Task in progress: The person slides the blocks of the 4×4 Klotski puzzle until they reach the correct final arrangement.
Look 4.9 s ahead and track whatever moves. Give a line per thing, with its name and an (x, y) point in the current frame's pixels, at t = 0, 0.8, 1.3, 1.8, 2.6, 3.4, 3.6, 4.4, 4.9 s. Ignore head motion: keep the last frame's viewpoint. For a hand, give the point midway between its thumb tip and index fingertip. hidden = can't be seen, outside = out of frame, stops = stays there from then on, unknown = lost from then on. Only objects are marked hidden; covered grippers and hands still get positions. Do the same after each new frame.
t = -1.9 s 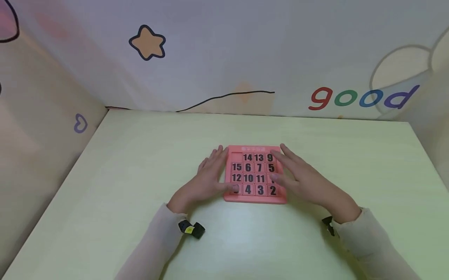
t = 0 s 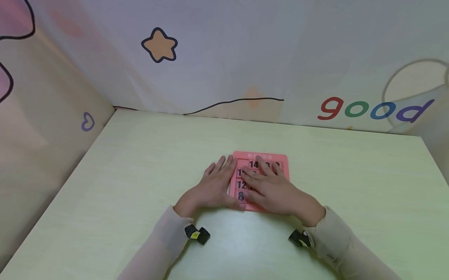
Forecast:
pink number 15 tile: (242, 173) (243, 163) stops
pink number 12 tile: (241, 185) (241, 185) (241, 185) (241, 185) (241, 183) (242, 174) stops
right hand: (244, 181) (245, 172) (246, 170) (245, 180) (244, 191) (243, 184) (243, 182) (246, 191) (246, 203)

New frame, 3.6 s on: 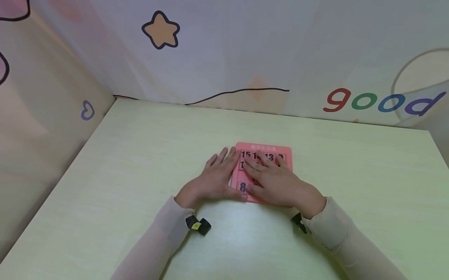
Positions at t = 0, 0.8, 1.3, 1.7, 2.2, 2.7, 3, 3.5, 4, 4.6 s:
pink number 8 tile: (243, 187) (243, 187) (243, 187) (243, 186) (244, 181) (244, 176) stops
right hand: (245, 174) (248, 183) (248, 194) (252, 194) (251, 191) (250, 184) (250, 184) (259, 191) (266, 196) (261, 196)

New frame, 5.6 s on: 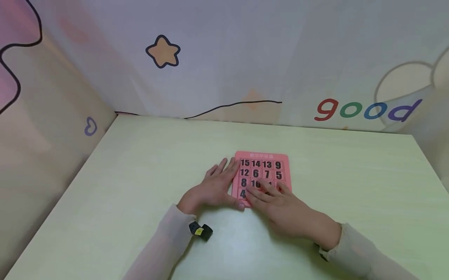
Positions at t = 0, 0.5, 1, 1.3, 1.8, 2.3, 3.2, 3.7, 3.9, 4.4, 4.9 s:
pink number 3 tile: (267, 196) (267, 196) (266, 196) (263, 195) (255, 194) stops
pink number 2 tile: hidden hidden (279, 196) (279, 196) hidden hidden (280, 198) (275, 197) (271, 197) (267, 197) (267, 197)
right hand: (255, 200) (271, 201) (273, 202) (270, 201) (263, 200) (268, 198) (288, 205) (283, 206) (279, 206) (273, 205) (281, 196)

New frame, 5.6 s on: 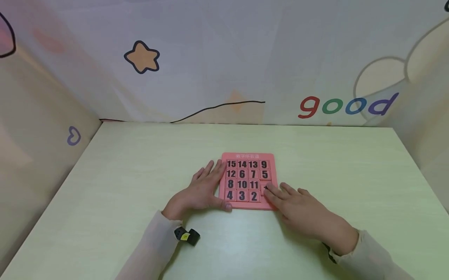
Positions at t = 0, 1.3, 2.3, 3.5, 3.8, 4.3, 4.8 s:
pink number 5 tile: (265, 175) (265, 174) (266, 185) stops
pink number 9 tile: (264, 164) (264, 164) (264, 164) (264, 171) stops
right hand: (268, 198) (268, 185) (267, 195) (265, 179) (265, 182) (255, 173) (260, 175)

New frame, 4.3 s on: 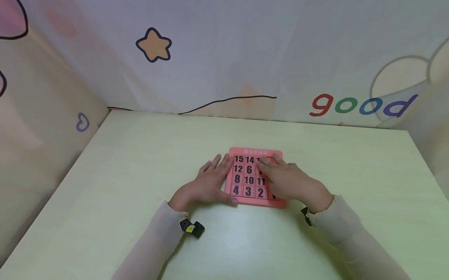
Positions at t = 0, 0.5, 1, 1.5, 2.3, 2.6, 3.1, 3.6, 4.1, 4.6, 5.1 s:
pink number 15 tile: (239, 159) (239, 159) (239, 159) (239, 159) (239, 159) (239, 159) (239, 159) (239, 159) (239, 159) (250, 160) (250, 160)
pink number 13 tile: (261, 161) (266, 162) (272, 162) hidden hidden hidden hidden hidden hidden hidden hidden
pink number 14 tile: (250, 160) (250, 160) (250, 160) (250, 160) (251, 160) (251, 160) (261, 160) hidden hidden hidden hidden
right hand: (262, 170) (267, 171) (273, 171) (266, 167) (252, 169) (253, 168) (262, 166) (256, 163) (245, 165) (254, 166) (252, 165)

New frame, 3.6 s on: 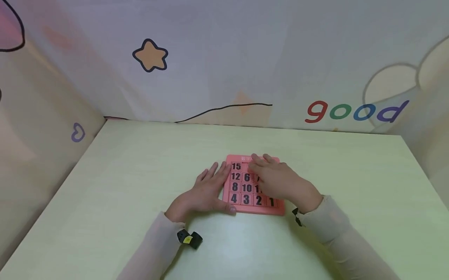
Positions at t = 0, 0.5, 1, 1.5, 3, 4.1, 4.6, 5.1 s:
pink number 15 tile: (236, 166) (237, 166) (247, 167) stops
pink number 12 tile: (236, 177) (236, 177) (236, 177) (236, 177) (236, 167) stops
pink number 8 tile: (235, 187) (235, 187) (235, 187) (235, 187) (235, 187) (235, 180) (236, 177) (236, 176)
right hand: (253, 170) (242, 173) (251, 174) (250, 172) (244, 175) (234, 190) (236, 187) (242, 204)

